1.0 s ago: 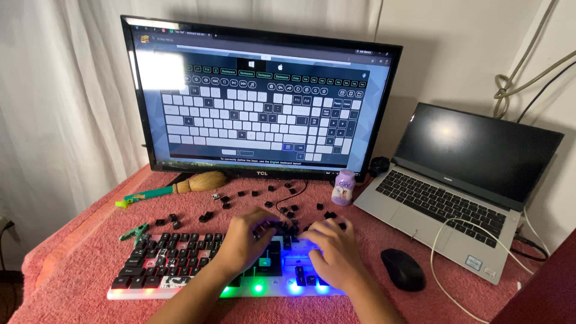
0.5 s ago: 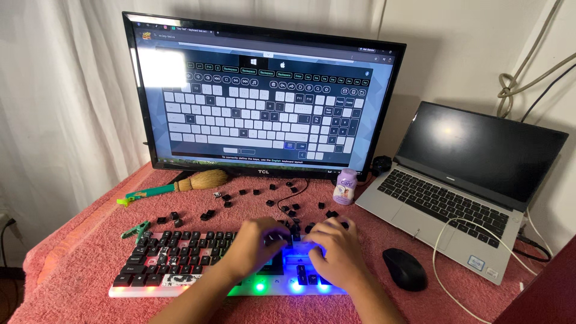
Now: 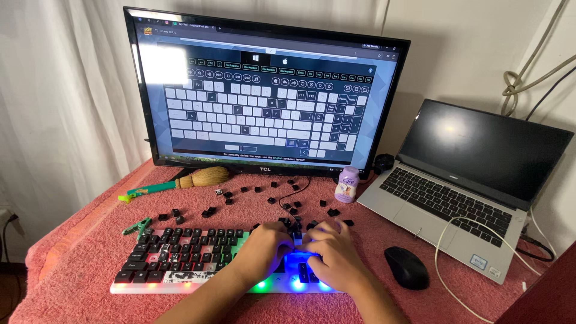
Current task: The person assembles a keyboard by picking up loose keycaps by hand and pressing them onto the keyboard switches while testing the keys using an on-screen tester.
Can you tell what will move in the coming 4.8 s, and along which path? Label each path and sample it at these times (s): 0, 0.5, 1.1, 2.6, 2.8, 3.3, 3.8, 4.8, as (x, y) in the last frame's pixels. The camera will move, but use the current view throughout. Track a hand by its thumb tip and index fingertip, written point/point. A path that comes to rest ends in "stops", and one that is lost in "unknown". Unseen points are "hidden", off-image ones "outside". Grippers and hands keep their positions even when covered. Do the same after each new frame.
wide black keycap: (209, 212) (209, 212) (209, 212) hidden hidden (224, 199) (232, 203) (225, 203)
left hand: (286, 251)/(292, 249) (287, 252)/(291, 251) (287, 252)/(287, 249) (222, 222)/(220, 210) (220, 207)/(221, 205) (232, 210)/(237, 174) (236, 210)/(242, 200) (238, 210)/(240, 201)
right hand: (314, 258)/(306, 258) (312, 257)/(305, 256) (312, 258)/(305, 257) (307, 262)/(288, 251) (307, 261)/(289, 250) (308, 255)/(293, 244) stops

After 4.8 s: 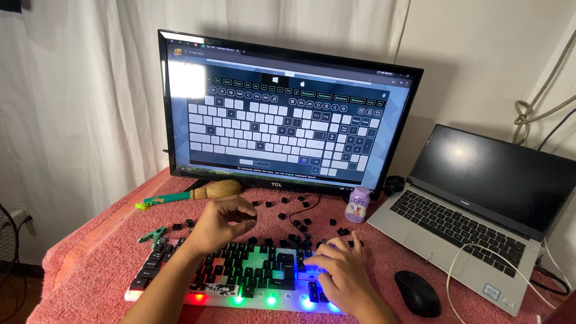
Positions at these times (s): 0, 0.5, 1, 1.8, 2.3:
wide black keycap: (241, 216) (249, 218) (252, 243) (269, 243) hidden
left hand: (254, 224)/(255, 215) (253, 227)/(258, 216) (257, 258)/(260, 248) (258, 253)/(263, 253) (267, 258)/(267, 256)
right hand: (323, 272)/(307, 264) (324, 271)/(308, 264) (319, 269)/(304, 261) (289, 273)/(269, 257) (289, 276)/(271, 261)

